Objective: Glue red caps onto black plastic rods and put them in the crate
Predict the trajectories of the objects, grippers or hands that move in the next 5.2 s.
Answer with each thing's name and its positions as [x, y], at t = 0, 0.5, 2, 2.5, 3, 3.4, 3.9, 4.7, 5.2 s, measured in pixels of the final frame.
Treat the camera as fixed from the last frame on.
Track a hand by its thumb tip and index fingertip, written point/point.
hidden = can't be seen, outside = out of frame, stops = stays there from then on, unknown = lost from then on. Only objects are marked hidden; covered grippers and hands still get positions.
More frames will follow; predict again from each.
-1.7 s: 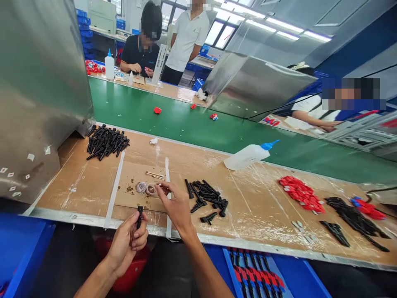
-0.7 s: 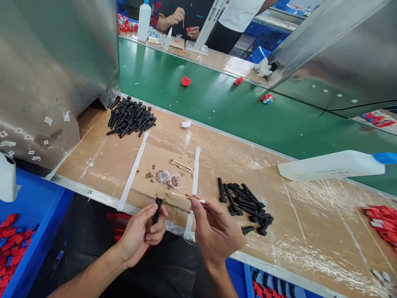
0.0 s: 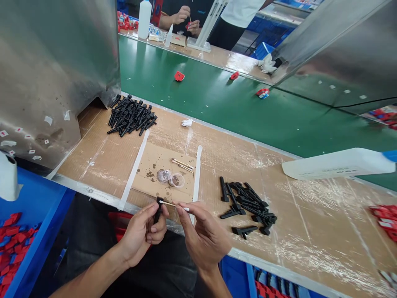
black plastic rod: [158, 210] [157, 209] hidden hidden [227, 281] [230, 261] [194, 263] [164, 272] [161, 287]
cotton swab: [174, 205] [174, 206] [181, 183] stops
red cap with blue tip: hidden hidden hidden hidden [128, 238] [204, 242] [159, 233] [158, 239] [166, 250]
left hand: [158, 204]/[167, 214] [157, 204]/[167, 215] [57, 224]/[70, 236] [30, 233]/[41, 228] [132, 250]/[127, 225] [210, 247]/[203, 226] [160, 245]/[163, 228] [160, 241]/[154, 245] [168, 252]/[161, 251]

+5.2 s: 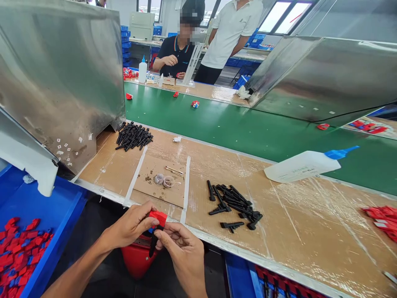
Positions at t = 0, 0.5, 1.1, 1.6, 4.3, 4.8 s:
black plastic rod: [154, 242] [159, 241] [170, 237] [171, 237] hidden hidden
red cap with blue tip: [158, 219] [174, 240] [184, 231] [184, 233] hidden hidden
black plastic rod: hidden hidden hidden hidden [290, 224] [166, 210]
left hand: [158, 217]/[155, 224] [172, 244]/[172, 237] [175, 244]/[181, 223] [174, 241]/[180, 223] [159, 239]/[156, 245] [167, 210]/[172, 221]
right hand: [155, 231]/[159, 229] [165, 260]/[170, 226] [175, 244]/[180, 218] [175, 242]/[180, 219] [293, 237]/[298, 234] [187, 200]/[186, 191]

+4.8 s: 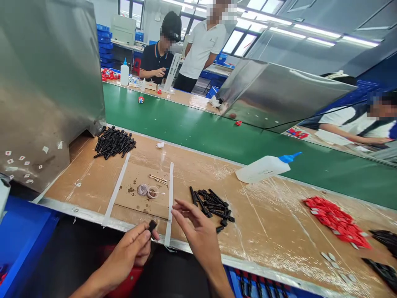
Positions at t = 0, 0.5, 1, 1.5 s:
cotton swab: [158, 193] [158, 188] [164, 200] [153, 208]
black plastic rod: [150, 229] [138, 215] stops
left hand: [151, 231]/[157, 242] [138, 208]/[146, 219] stops
right hand: [172, 215]/[171, 204] [159, 190]/[158, 187] [167, 201]/[168, 197] [157, 211]/[155, 205]

